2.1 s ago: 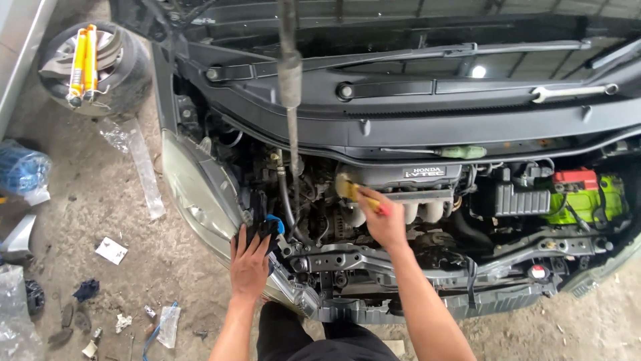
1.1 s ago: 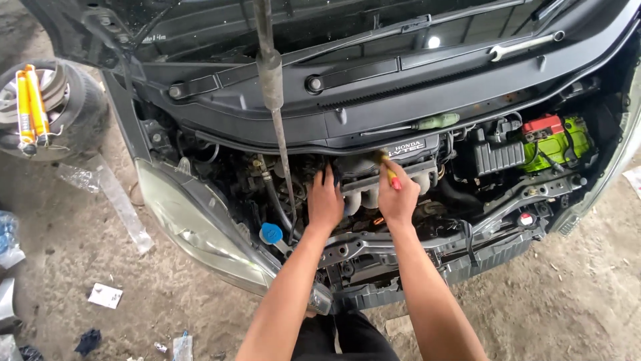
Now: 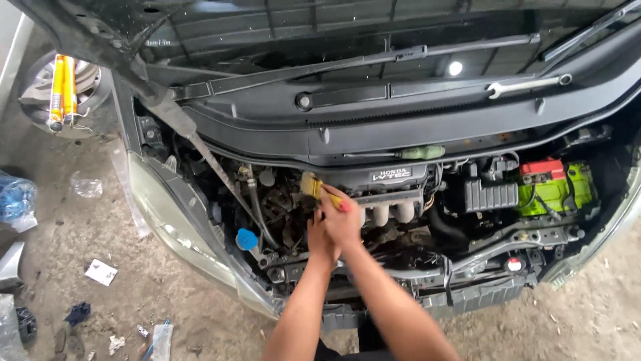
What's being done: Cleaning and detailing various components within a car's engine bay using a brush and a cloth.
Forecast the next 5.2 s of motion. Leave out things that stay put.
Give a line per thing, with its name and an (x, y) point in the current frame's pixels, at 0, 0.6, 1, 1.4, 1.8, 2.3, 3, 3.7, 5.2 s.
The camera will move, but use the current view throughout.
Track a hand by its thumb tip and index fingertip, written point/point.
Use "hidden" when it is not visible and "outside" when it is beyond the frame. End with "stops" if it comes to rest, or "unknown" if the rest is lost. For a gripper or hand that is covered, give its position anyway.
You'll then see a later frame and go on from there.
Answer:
yellow paintbrush with red handle tip: (322, 192) (447, 182) (450, 185) (438, 193) (348, 201) (422, 195) (325, 201) (477, 229) (465, 234)
dark blue-black cloth: (319, 216) (325, 207) (329, 208) (329, 212) (331, 216) (328, 215) (323, 223) (323, 203) (382, 190)
left hand: (337, 228)/(337, 213) (333, 230)/(339, 209) (341, 232)/(344, 209) (339, 233)/(344, 210) (338, 235)/(343, 215) (337, 233)/(341, 212) (337, 235)/(338, 217) (343, 180)/(326, 169) (420, 194)/(432, 178)
right hand: (331, 188)/(336, 181) (447, 176)/(449, 175) (447, 184)/(448, 180) (430, 199)/(430, 192) (344, 208)/(340, 201) (413, 195)/(413, 186) (329, 214)/(326, 203) (478, 229)/(475, 224) (465, 232)/(458, 229)

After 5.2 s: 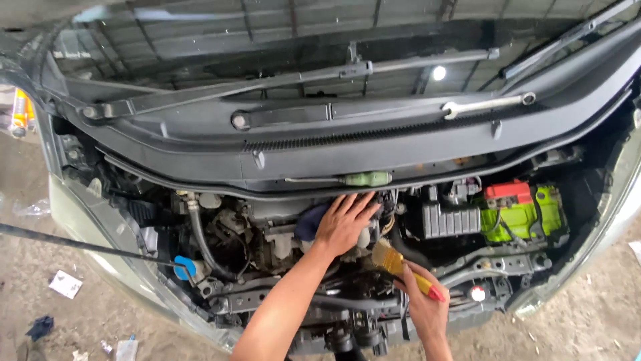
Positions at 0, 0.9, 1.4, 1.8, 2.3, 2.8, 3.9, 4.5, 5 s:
yellow paintbrush with red handle tip: (406, 270) (407, 272) (403, 269) (404, 268) (405, 269) (412, 277) (270, 247) (268, 248) (406, 239)
dark blue-black cloth: (325, 216) (324, 221) (294, 233) (275, 234) (302, 232) (329, 219) (266, 264) (270, 276) (255, 267)
left hand: (366, 221)/(379, 204) (356, 216)/(362, 197) (315, 204)/(318, 220) (310, 216)/(314, 201) (322, 199)/(323, 210) (364, 209)/(379, 192) (249, 265)/(243, 259) (255, 265)/(252, 267) (242, 254)/(229, 260)
right hand: (405, 269)/(400, 263) (407, 273)/(403, 267) (402, 268)/(397, 262) (404, 266)/(400, 260) (404, 271)/(400, 263) (413, 278)/(408, 270) (266, 252)/(263, 243) (265, 255)/(265, 247) (407, 239)/(408, 235)

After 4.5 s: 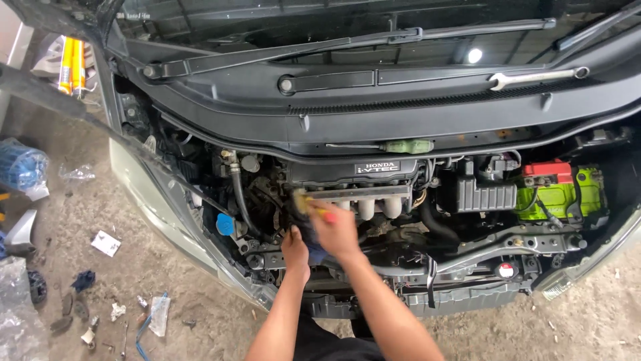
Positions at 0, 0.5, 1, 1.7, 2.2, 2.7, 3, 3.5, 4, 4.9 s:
yellow paintbrush with red handle tip: (311, 206) (445, 206) (343, 202) (453, 250) (459, 244) (442, 219) (461, 182) (436, 194) (453, 188) (463, 183)
dark blue-black cloth: (307, 236) (298, 222) (298, 232) (347, 195) (351, 193) (324, 212) (337, 209) (334, 210) (336, 210) (390, 193)
left hand: (295, 223)/(290, 227) (289, 207)/(274, 215) (283, 231)/(276, 229) (367, 204)/(390, 183) (380, 205)/(397, 192) (346, 204)/(360, 183) (365, 207)/(378, 183) (364, 208)/(374, 183) (366, 207)/(375, 183) (401, 200)/(409, 178)
right hand: (308, 211)/(308, 204) (446, 205)/(448, 202) (349, 210)/(347, 200) (454, 246)/(452, 245) (459, 242)/(459, 240) (443, 217)/(440, 212) (450, 178)/(452, 170) (431, 199)/(430, 193) (448, 185)/(450, 183) (459, 184)/(460, 176)

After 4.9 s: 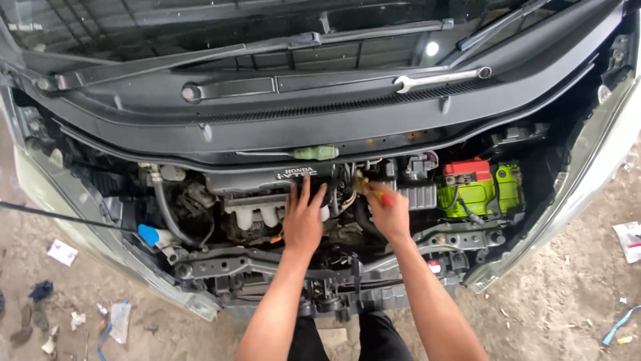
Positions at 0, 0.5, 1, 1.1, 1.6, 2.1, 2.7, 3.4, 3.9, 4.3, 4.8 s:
yellow paintbrush with red handle tip: (371, 190) (392, 176) (410, 191) (416, 206) (454, 223) (420, 186) (381, 181) (368, 191) (364, 211) (425, 231) (456, 226)
dark blue-black cloth: (309, 201) (329, 204) (341, 185) (342, 180) (355, 180) (347, 200) (338, 194) stops
left hand: (317, 207)/(324, 186) (327, 182)/(315, 176) (342, 176)/(338, 188) (354, 167)/(351, 183) (372, 166)/(373, 175) (341, 199)/(336, 198) (320, 197)/(317, 182) (324, 195)/(317, 179) (325, 195)/(319, 190) stops
right hand: (366, 191)/(367, 182) (387, 174)/(389, 170) (407, 193)/(406, 188) (419, 204)/(414, 201) (455, 222)/(450, 216) (419, 193)/(418, 184) (375, 187)/(373, 178) (360, 209)/(362, 198) (361, 228)/(365, 214) (422, 235)/(422, 230) (454, 216)/(455, 226)

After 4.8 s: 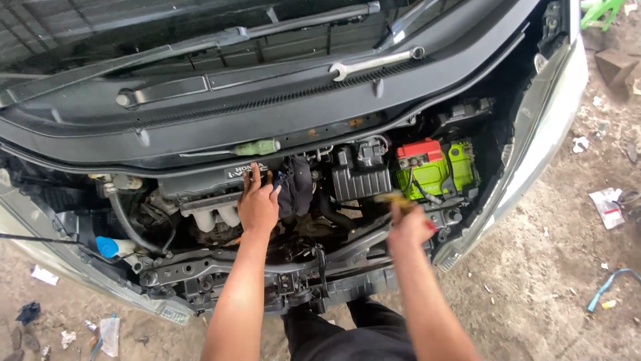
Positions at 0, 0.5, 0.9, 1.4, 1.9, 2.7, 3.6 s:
yellow paintbrush with red handle tip: (406, 208) (409, 182) (364, 178) (382, 166) (360, 170) (382, 175) (365, 194)
right hand: (402, 198)/(407, 207) (398, 186)/(397, 178) (371, 192)/(358, 182) (388, 181)/(378, 177) (354, 178)/(352, 168) (385, 178)/(383, 175) (370, 197)/(363, 189)

